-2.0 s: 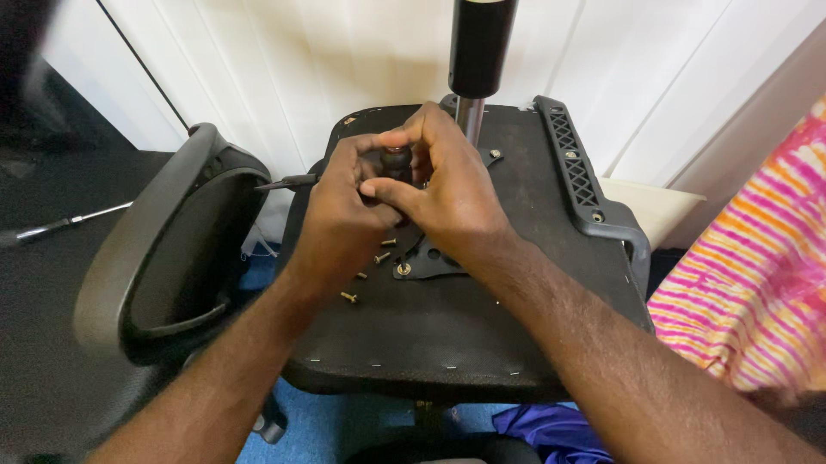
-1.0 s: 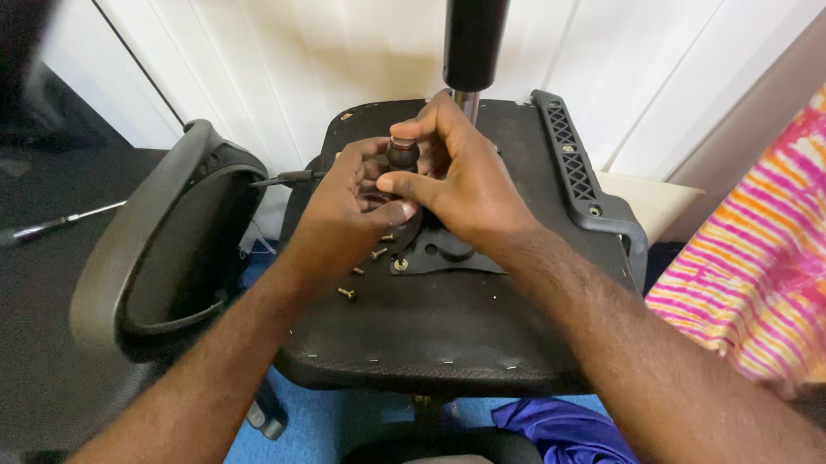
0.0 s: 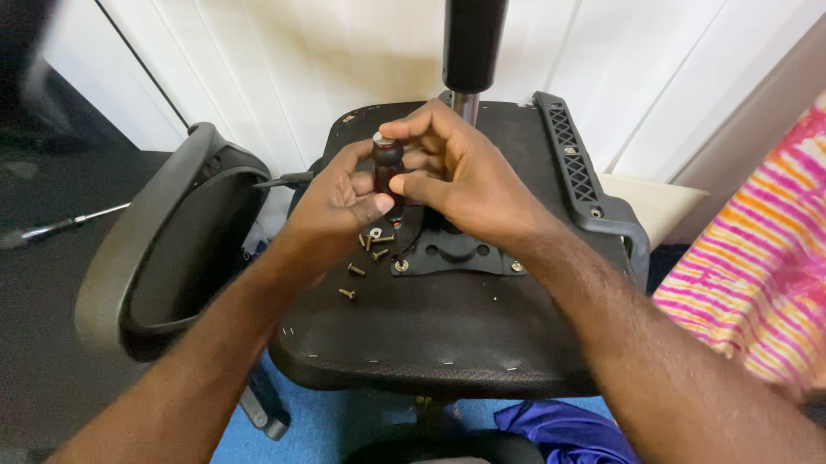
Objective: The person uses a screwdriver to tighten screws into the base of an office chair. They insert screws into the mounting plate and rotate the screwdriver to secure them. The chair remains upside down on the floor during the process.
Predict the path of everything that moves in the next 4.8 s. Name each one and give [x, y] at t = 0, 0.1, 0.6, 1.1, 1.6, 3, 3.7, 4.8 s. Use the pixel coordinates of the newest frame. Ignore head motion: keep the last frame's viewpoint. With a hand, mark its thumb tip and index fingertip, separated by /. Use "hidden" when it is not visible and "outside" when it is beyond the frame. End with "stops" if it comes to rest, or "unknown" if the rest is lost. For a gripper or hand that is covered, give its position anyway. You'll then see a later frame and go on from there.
left hand: [387, 205]/[391, 148] [390, 205]/[396, 147] [398, 202]/[388, 149] [400, 202]/[385, 149] [391, 199]/[395, 151] [412, 200]/[390, 144] [398, 202]/[383, 148] [405, 196]/[378, 147]
right hand: [399, 184]/[390, 142] [393, 180]/[395, 146] [369, 185]/[400, 151] [388, 175]/[393, 142] [390, 180]/[396, 143] [390, 173]/[410, 141] [390, 177]/[402, 149] [376, 176]/[409, 154]

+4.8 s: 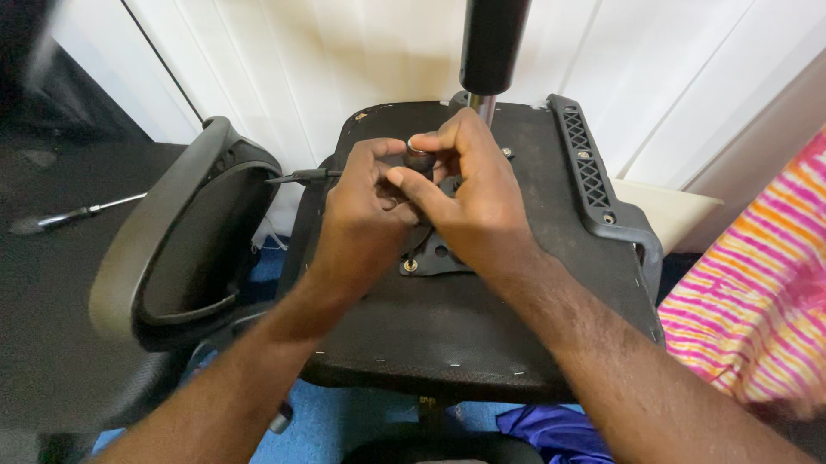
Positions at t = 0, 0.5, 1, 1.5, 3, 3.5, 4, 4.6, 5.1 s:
left hand: [422, 195]/[397, 146] [408, 205]/[405, 159] [423, 193]/[412, 150] [418, 205]/[406, 153] [416, 205]/[407, 145] [408, 207]/[402, 145] [408, 193]/[394, 143] [410, 211]/[410, 150] [421, 204]/[413, 154]
right hand: [395, 174]/[428, 153] [421, 183]/[415, 151] [394, 184]/[418, 151] [395, 180]/[418, 144] [409, 181]/[424, 149] [406, 187]/[415, 150] [395, 187]/[414, 150] [409, 185]/[409, 150] [390, 186]/[427, 144]

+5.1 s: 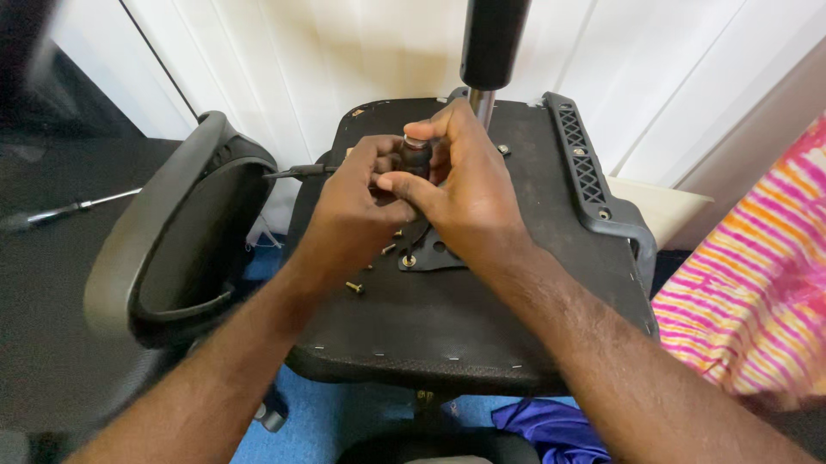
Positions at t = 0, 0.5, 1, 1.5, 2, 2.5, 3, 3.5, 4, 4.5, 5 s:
left hand: [415, 200]/[406, 149] [406, 198]/[403, 148] [407, 202]/[400, 148] [412, 200]/[397, 145] [403, 193]/[404, 142] [409, 191]/[394, 131] [406, 198]/[384, 138] [411, 202]/[415, 150] [398, 189]/[394, 145] [405, 200]/[406, 147] [407, 208]/[399, 154]
right hand: [384, 182]/[421, 139] [410, 171]/[408, 141] [394, 177]/[411, 143] [397, 172]/[415, 139] [418, 177]/[410, 140] [376, 182]/[409, 137] [399, 180]/[407, 140] [400, 177]/[405, 141] [380, 182]/[406, 144] [420, 178]/[406, 142] [387, 181]/[413, 147]

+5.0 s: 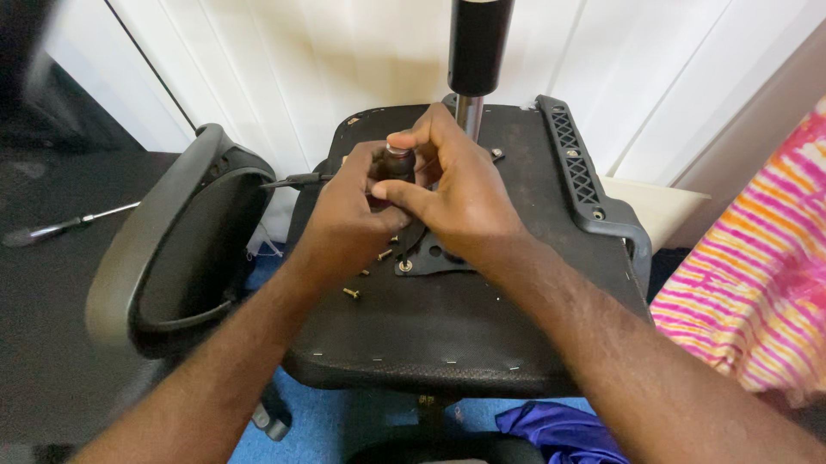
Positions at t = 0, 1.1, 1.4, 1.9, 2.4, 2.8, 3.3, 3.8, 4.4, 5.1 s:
left hand: [400, 214]/[392, 161] [409, 211]/[405, 168] [399, 199]/[396, 152] [406, 202]/[398, 151] [410, 207]/[397, 157] [395, 195]/[380, 144] [390, 202]/[377, 147] [401, 203]/[382, 149] [406, 196]/[377, 144] [400, 205]/[389, 145]
right hand: [379, 188]/[404, 154] [395, 185]/[408, 151] [374, 189]/[404, 153] [399, 188]/[402, 149] [400, 179]/[400, 144] [367, 185]/[407, 156] [394, 187]/[382, 145] [386, 188]/[400, 154] [390, 191]/[402, 154] [399, 181]/[398, 148]

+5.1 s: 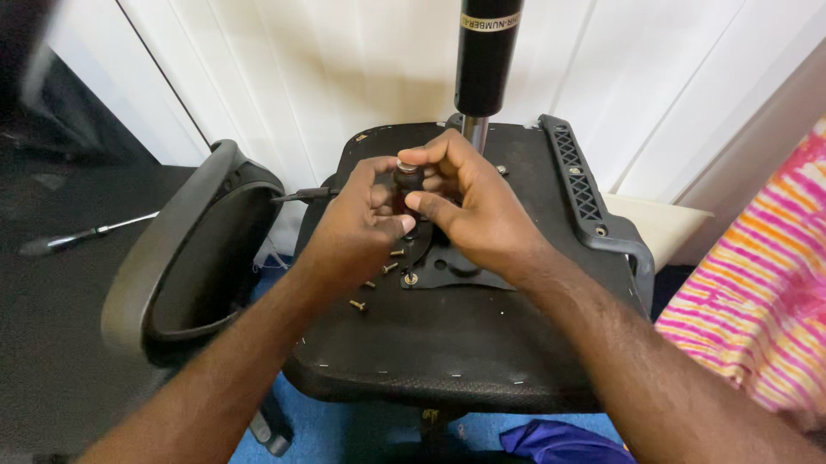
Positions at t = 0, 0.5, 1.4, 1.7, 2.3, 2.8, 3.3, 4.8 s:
left hand: [411, 220]/[401, 162] [402, 211]/[387, 165] [408, 224]/[396, 166] [414, 229]/[392, 163] [409, 227]/[397, 168] [420, 229]/[408, 182] [418, 213]/[417, 194] [414, 215]/[432, 197]
right hand: [411, 198]/[410, 166] [377, 207]/[404, 170] [404, 201]/[408, 175] [393, 210]/[417, 177] [414, 208]/[417, 177] [396, 207]/[418, 168] [402, 193]/[406, 158] [425, 190]/[414, 161]

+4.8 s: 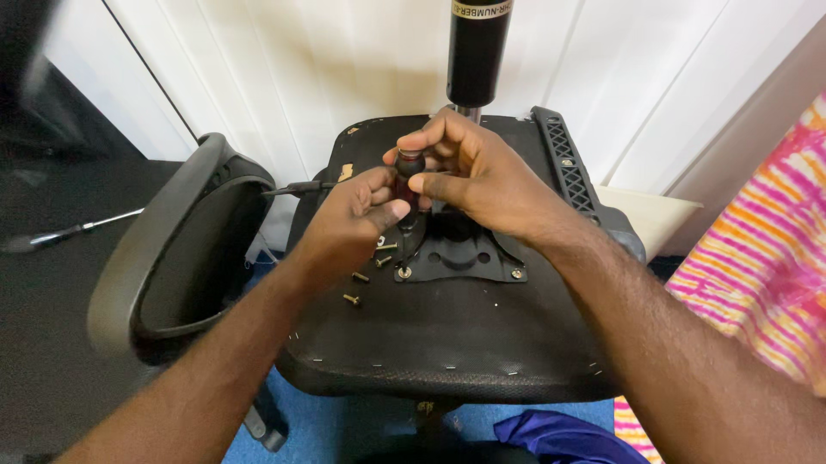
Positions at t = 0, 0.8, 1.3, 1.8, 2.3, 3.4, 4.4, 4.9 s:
left hand: [406, 205]/[423, 187] [406, 204]/[394, 189] [404, 212]/[424, 189] [414, 195]/[402, 171] [399, 202]/[394, 175] [411, 201]/[414, 181] [415, 196]/[402, 148] [400, 203]/[408, 170]
right hand: [417, 179]/[405, 150] [387, 183]/[406, 154] [413, 182]/[408, 153] [383, 180]/[411, 159] [415, 177]/[411, 154] [413, 164]/[407, 155] [378, 181]/[405, 152] [412, 175]/[402, 151]

